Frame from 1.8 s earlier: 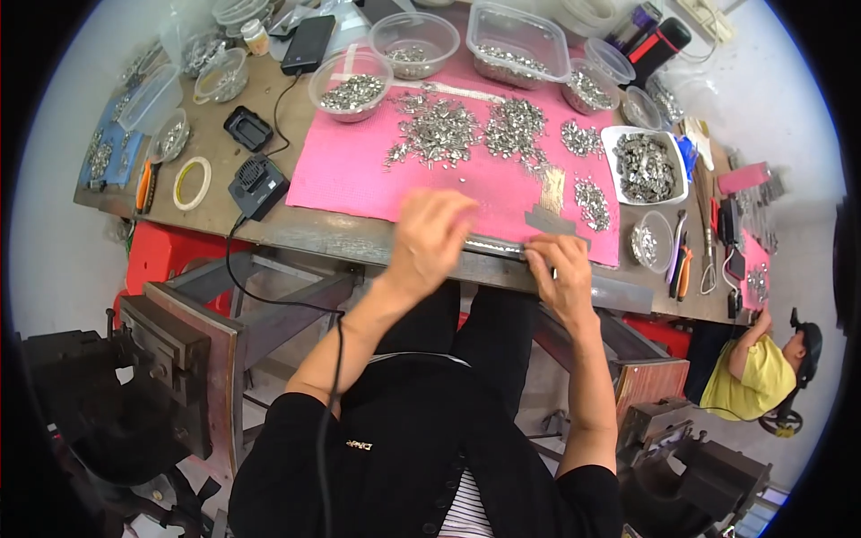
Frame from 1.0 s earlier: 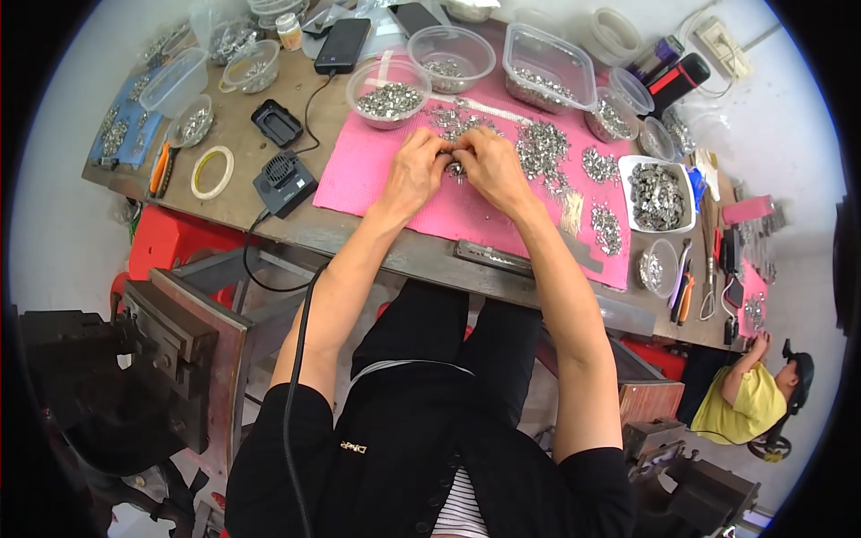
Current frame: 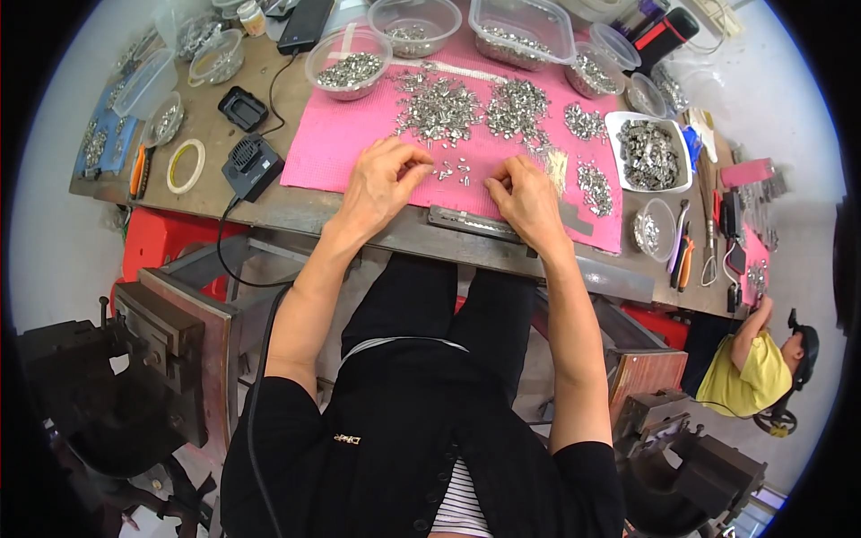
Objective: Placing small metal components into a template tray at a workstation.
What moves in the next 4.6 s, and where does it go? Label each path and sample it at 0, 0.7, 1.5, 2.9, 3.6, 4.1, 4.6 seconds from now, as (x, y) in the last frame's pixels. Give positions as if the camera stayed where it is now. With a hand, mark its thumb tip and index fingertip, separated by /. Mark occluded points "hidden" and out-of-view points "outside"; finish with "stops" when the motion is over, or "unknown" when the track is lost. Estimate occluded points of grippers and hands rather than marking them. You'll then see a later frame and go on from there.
left hand: (425, 166)/(426, 157) (419, 176)/(418, 168) (432, 187)/(430, 184) (430, 167)/(426, 159) (433, 170)/(432, 164) (472, 218)/(474, 211) (480, 227)/(480, 221)
right hand: (492, 180)/(500, 178) (482, 221)/(486, 216) (470, 179)/(471, 172) (488, 223)/(492, 216) (486, 187)/(486, 178) (503, 179)/(513, 178) (502, 190)/(507, 184)

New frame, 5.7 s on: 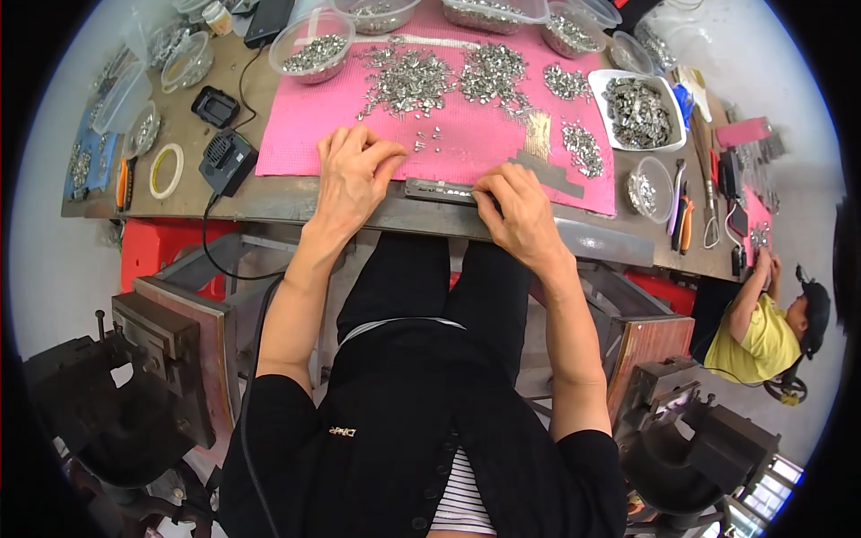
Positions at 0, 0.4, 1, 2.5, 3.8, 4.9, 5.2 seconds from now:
long dark metal template tray: (455, 194) (455, 194) (455, 194) (481, 195) (470, 197) (654, 357) (659, 385)
left hand: (399, 158)/(398, 151) (403, 163)/(400, 153) (405, 164)/(406, 157) (458, 193)/(468, 179) (345, 176)/(349, 147) (650, 319)/(667, 311) (674, 354)/(686, 354)
right hand: (482, 196)/(484, 190) (463, 152)/(462, 147) (468, 148)/(474, 145) (524, 185)/(523, 180) (533, 197)/(531, 194) (635, 399)/(656, 398) (635, 409)/(647, 421)

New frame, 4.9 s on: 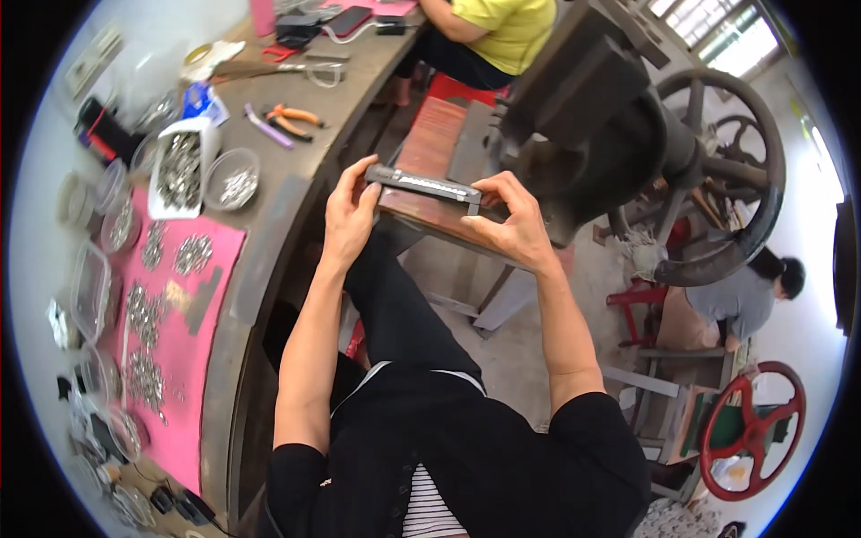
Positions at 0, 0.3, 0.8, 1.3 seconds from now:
long dark metal template tray: (422, 186) (481, 167) (484, 171) (493, 167)
left hand: (375, 187)/(374, 161) (450, 141)/(457, 121) (482, 143)/(483, 126) (499, 220)/(482, 149)
right hand: (465, 221)/(474, 190) (493, 211)/(517, 194) (531, 228)/(560, 211) (698, 253)/(701, 264)

